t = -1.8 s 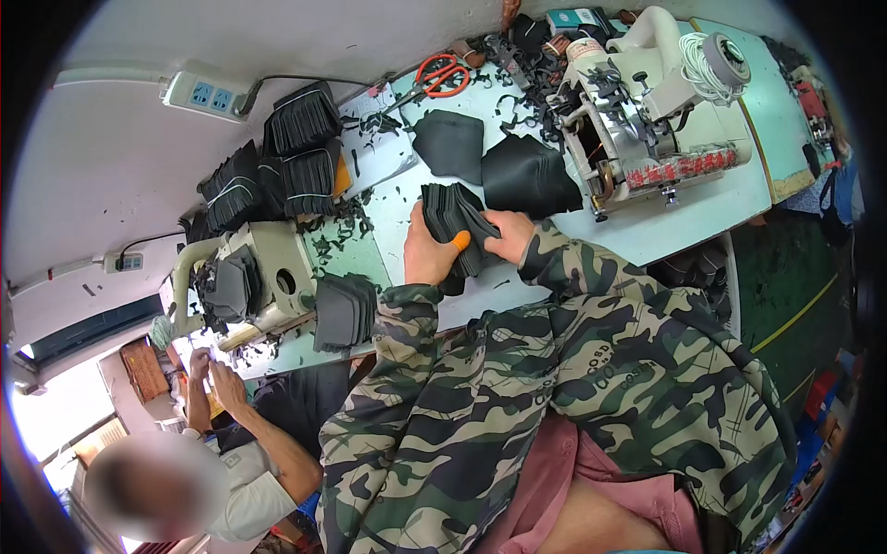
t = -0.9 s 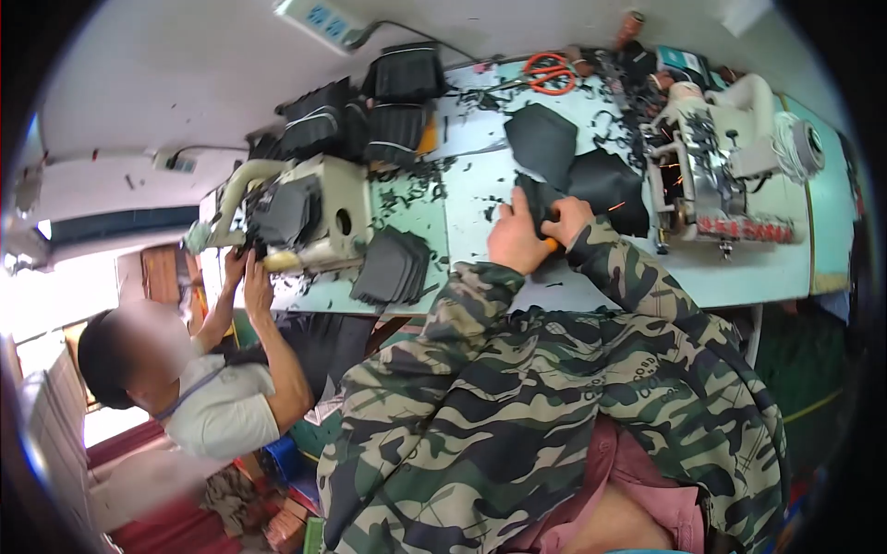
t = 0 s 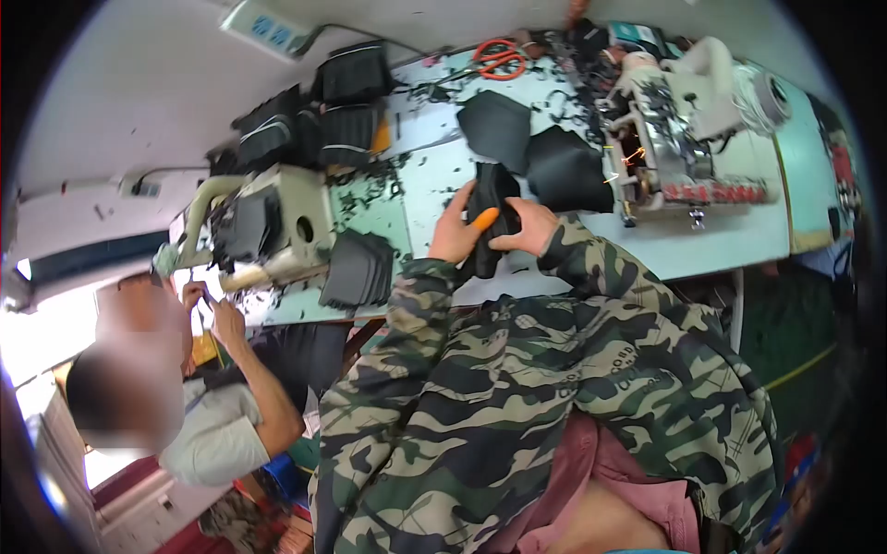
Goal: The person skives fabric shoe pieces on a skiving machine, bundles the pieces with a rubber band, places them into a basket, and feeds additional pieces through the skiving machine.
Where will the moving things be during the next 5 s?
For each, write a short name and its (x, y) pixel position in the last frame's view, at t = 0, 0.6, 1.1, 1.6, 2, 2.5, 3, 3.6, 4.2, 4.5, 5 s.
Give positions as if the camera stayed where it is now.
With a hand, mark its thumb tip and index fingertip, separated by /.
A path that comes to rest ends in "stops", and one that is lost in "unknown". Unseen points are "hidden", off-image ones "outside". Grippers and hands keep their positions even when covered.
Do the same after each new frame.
stack of black fabric shoe pieces: (492, 215) (495, 213) (497, 214) (491, 211) (474, 219) (497, 228) (503, 221) (506, 229) (502, 230) (496, 246) (516, 255)
left hand: (489, 215)/(470, 181) (495, 218)/(473, 183) (497, 222)/(473, 184) (489, 224)/(462, 185) (479, 233)/(452, 203) (488, 234)/(468, 204) (505, 237)/(490, 199) (503, 235)/(495, 214) (481, 229)/(491, 216) (478, 233)/(488, 226) (498, 260)/(502, 250)
right hand: (493, 247)/(507, 201) (510, 237)/(511, 209) (508, 241)/(514, 213) (517, 240)/(513, 211) (465, 223)/(481, 218) (501, 224)/(500, 217) (490, 236)/(510, 211) (500, 220)/(514, 214) (501, 243)/(512, 210) (509, 254)/(510, 240) (627, 195)/(622, 159)

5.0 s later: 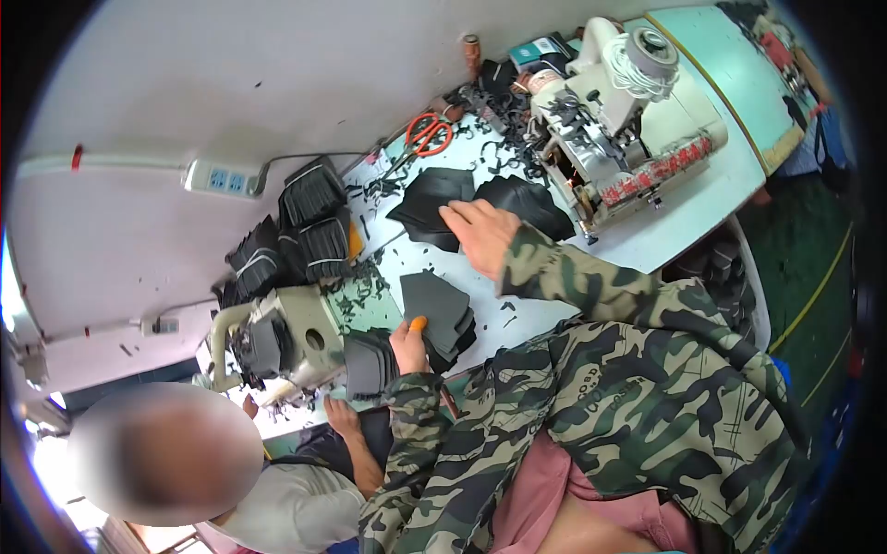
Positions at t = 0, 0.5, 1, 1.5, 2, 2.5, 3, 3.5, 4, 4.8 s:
stack of black fabric shoe pieces: (439, 313) (477, 288) (492, 300) (380, 254) stops
stack of black fabric shoe pieces: (527, 205) (527, 205) (527, 205) (506, 217) (509, 226) (639, 284) (634, 320) (624, 188) (609, 169) (624, 149)
left hand: (418, 322)/(422, 313) (465, 286)/(466, 277) (488, 277)/(484, 271) (383, 240)/(359, 233) (497, 261)/(477, 239) (526, 192)/(507, 166) (598, 294)/(595, 228) (613, 224)/(580, 158) (587, 212)/(560, 162) (597, 194)/(598, 121)
right hand: (468, 241)/(448, 213) (476, 298)/(487, 271) (501, 279)/(497, 267) (528, 220)/(542, 190) (511, 245)/(527, 216) (655, 313)/(633, 265) (612, 331)/(578, 266) (638, 206)/(620, 159) (656, 169)/(625, 95) (604, 204)/(598, 130)

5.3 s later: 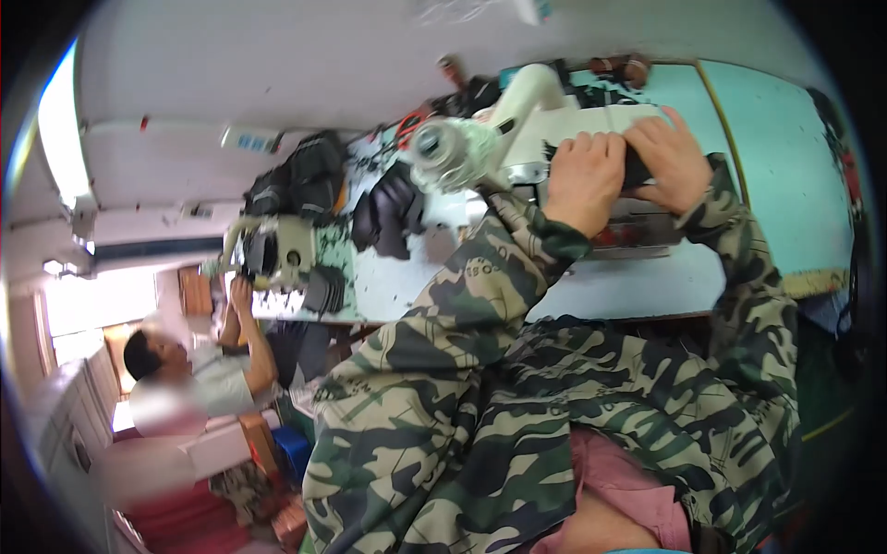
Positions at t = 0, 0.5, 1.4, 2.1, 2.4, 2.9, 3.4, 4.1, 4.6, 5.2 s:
stack of black fabric shoe pieces: (626, 163) (639, 196) (551, 224) (559, 230) (556, 218) (563, 220) (563, 227) (565, 223) (569, 223) (573, 223)
left hand: (605, 186)/(610, 155) (611, 222)/(604, 184) (541, 164)/(551, 167) (543, 181)/(547, 187) (552, 155)/(553, 164) (548, 158)/(547, 164) (535, 179)/(536, 181) (546, 170)/(541, 167) (533, 172)/(542, 177) (526, 171)/(534, 179)
right hand: (636, 190)/(626, 138) (656, 216)/(644, 167) (576, 228)/(561, 233) (578, 238)/(562, 254) (576, 230)/(555, 249) (577, 230)/(557, 248) (579, 238)/(562, 256) (581, 236)/(565, 254) (591, 240)/(576, 253) (594, 237)/(583, 240)

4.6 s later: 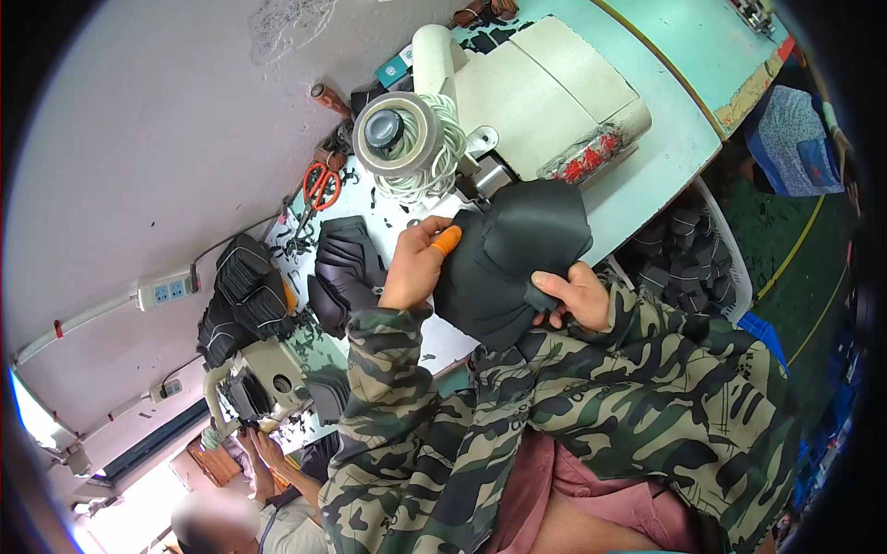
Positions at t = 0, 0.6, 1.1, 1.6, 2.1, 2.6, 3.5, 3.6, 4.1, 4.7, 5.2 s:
stack of black fabric shoe pieces: (507, 263) (510, 257) (507, 261) (519, 265) (526, 249) (516, 295) (503, 318) (503, 311) (489, 284) (495, 295) (485, 273)
left hand: (453, 228)/(461, 224) (444, 225)/(454, 225) (464, 212)/(461, 210) (457, 232)/(454, 231) (464, 207)/(455, 228) (450, 338)/(451, 312) (492, 334)/(486, 290) (493, 308)/(484, 274) (456, 219)/(448, 197) (465, 244)/(484, 244) (464, 208)/(461, 211)
right hand: (534, 275)/(524, 285) (537, 271)/(525, 270) (530, 283)/(518, 277) (535, 284)/(526, 291) (535, 275)/(522, 286) (546, 318)/(530, 335) (540, 311)/(515, 242) (536, 338)/(509, 306) (513, 299)/(507, 314) (524, 312)/(520, 325) (516, 275)/(506, 289)

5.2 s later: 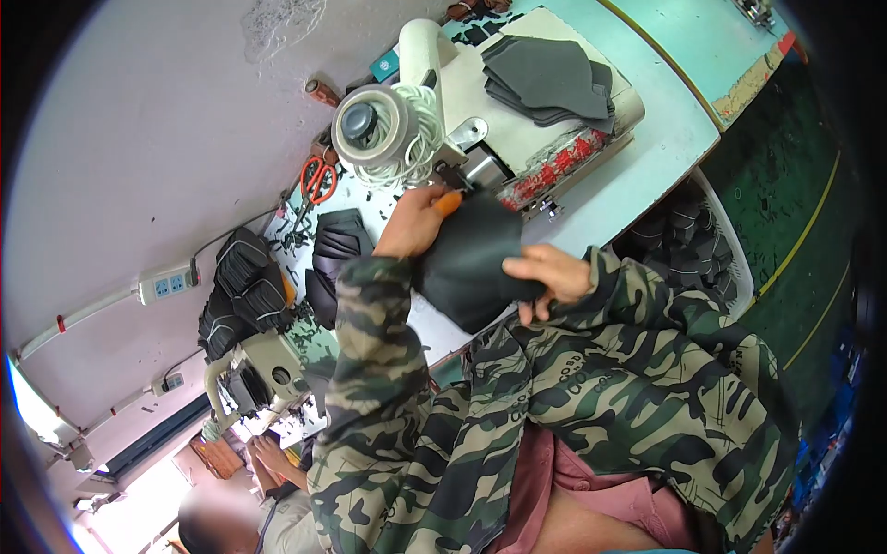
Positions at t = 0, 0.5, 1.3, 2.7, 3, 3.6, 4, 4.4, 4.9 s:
stack of black fabric shoe pieces: (474, 263) (485, 251) (497, 243) (491, 238) (495, 242) (492, 239) (493, 249) (492, 247) (488, 277)
left hand: (453, 199)/(452, 201) (451, 216)/(454, 219) (454, 214)/(463, 219) (449, 197)/(446, 194) (450, 214)/(456, 216) (456, 193)/(449, 181) (447, 220)/(453, 223) (450, 208)/(445, 207) (469, 249)/(469, 239)
right hand: (504, 264)/(495, 279) (515, 264)/(502, 277) (525, 248)/(515, 257) (519, 250)/(504, 255) (529, 251)/(519, 247) (522, 235)/(503, 229) (529, 250)/(517, 239) (524, 259)/(507, 253) (579, 217)/(573, 185)

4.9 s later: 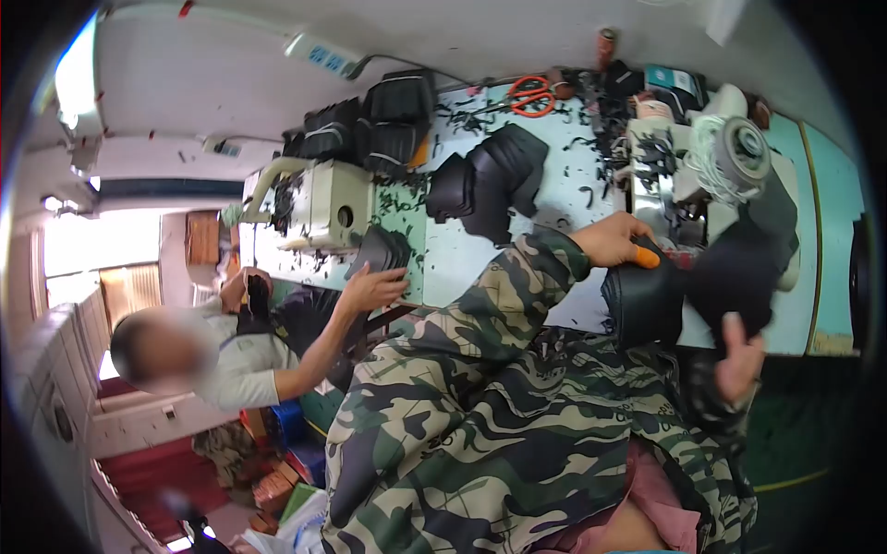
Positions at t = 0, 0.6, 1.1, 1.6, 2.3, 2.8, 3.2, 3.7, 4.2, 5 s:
stack of black fabric shoe pieces: (643, 298) (648, 308) (648, 295) (641, 301) (672, 277) (660, 281) (674, 273) (661, 281) (675, 274) (670, 276)
left hand: (652, 266)/(651, 259) (659, 286)/(660, 267) (641, 238)/(641, 243) (649, 255)/(650, 250) (666, 232)/(661, 235) (658, 227)/(648, 223) (667, 222)/(662, 230) (656, 225)/(647, 222) (669, 211)/(666, 225) (671, 217)/(663, 214)
right hand: (729, 317)/(737, 293) (703, 299)/(713, 247) (661, 323)/(656, 294) (653, 314)/(641, 304) (692, 291)/(673, 286) (672, 300)/(654, 288) (691, 290)/(680, 275) (674, 304)/(658, 292) (694, 293)/(680, 283) (683, 302)/(666, 289)

